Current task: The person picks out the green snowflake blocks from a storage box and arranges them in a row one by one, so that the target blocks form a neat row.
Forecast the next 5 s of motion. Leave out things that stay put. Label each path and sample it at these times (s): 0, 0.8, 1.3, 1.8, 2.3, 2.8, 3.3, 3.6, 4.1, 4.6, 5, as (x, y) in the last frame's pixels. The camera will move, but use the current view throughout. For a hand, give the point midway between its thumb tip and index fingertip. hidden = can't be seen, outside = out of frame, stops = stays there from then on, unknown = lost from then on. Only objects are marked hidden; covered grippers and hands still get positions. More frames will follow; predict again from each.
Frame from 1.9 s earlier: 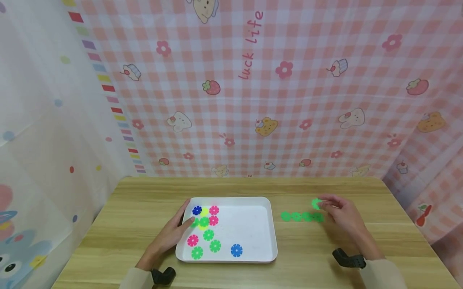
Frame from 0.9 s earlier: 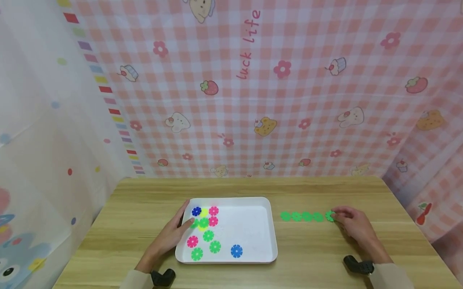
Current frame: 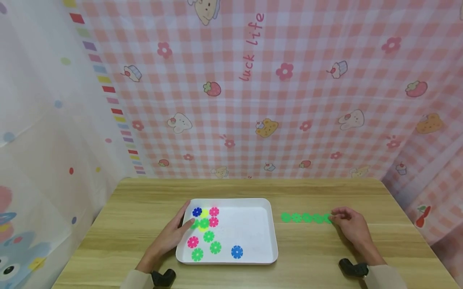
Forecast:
green snowflake block: (205, 222) (205, 222) (205, 222) (205, 222) (205, 222) (205, 223) (205, 222) (206, 222) (208, 221) (216, 214) (232, 209)
right hand: (325, 210) (294, 192) (253, 190) (221, 207) (207, 216) (203, 218) (205, 220) (206, 219) (209, 218) (215, 210) (230, 204)

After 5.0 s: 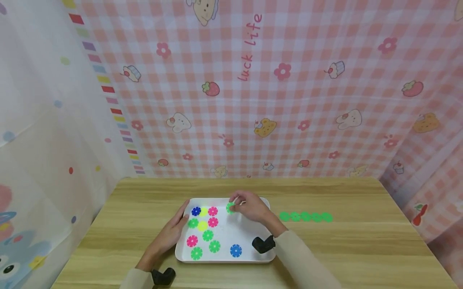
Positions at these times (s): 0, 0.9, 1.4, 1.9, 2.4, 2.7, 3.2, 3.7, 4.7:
green snowflake block: (231, 208) (283, 201) (320, 205) (339, 212) (339, 216) stops
right hand: (229, 203) (280, 196) (315, 198) (334, 204) (332, 209) (332, 208) (332, 209) (330, 205) (237, 214)

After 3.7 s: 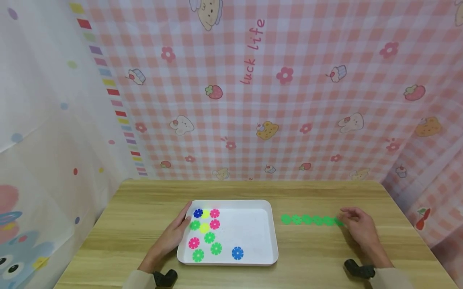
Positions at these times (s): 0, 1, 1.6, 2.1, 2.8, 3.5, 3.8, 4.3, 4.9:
green snowflake block: (216, 249) (216, 249) (216, 249) (215, 249) (216, 246) (218, 241) (218, 239) (230, 226) (270, 212)
right hand: (332, 208) (239, 217) (215, 235) (215, 242) (216, 242) (217, 237) (217, 235) (229, 221) (267, 207)

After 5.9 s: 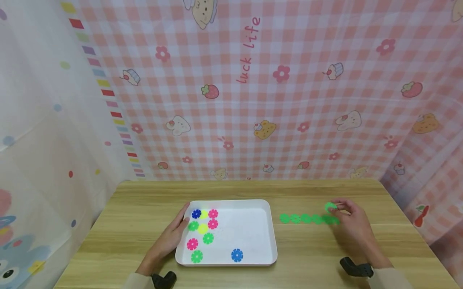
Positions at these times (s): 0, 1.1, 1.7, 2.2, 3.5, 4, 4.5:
green snowflake block: (330, 208) (349, 217) stops
right hand: (324, 201) (342, 209) (343, 210) (344, 210) (265, 195) (226, 213) (209, 231)

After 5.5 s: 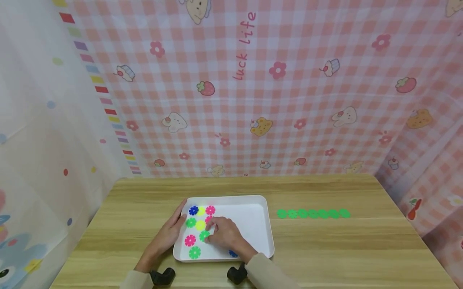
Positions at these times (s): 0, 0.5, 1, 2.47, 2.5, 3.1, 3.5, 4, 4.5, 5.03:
green snowflake block: (204, 236) (204, 237) (204, 237) (228, 221) (230, 221) (267, 206) (299, 202) (339, 204) (355, 206) (355, 210)
right hand: (206, 231) (207, 232) (209, 231) (229, 215) (230, 215) (266, 200) (297, 196) (335, 196) (352, 200) (353, 204)

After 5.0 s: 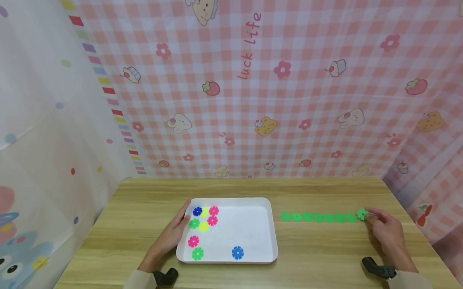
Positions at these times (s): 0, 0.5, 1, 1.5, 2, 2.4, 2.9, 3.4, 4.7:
right hand: (360, 208) (360, 210) (359, 211) (359, 211) (336, 203) (300, 196) (252, 205) (211, 227) (202, 242)

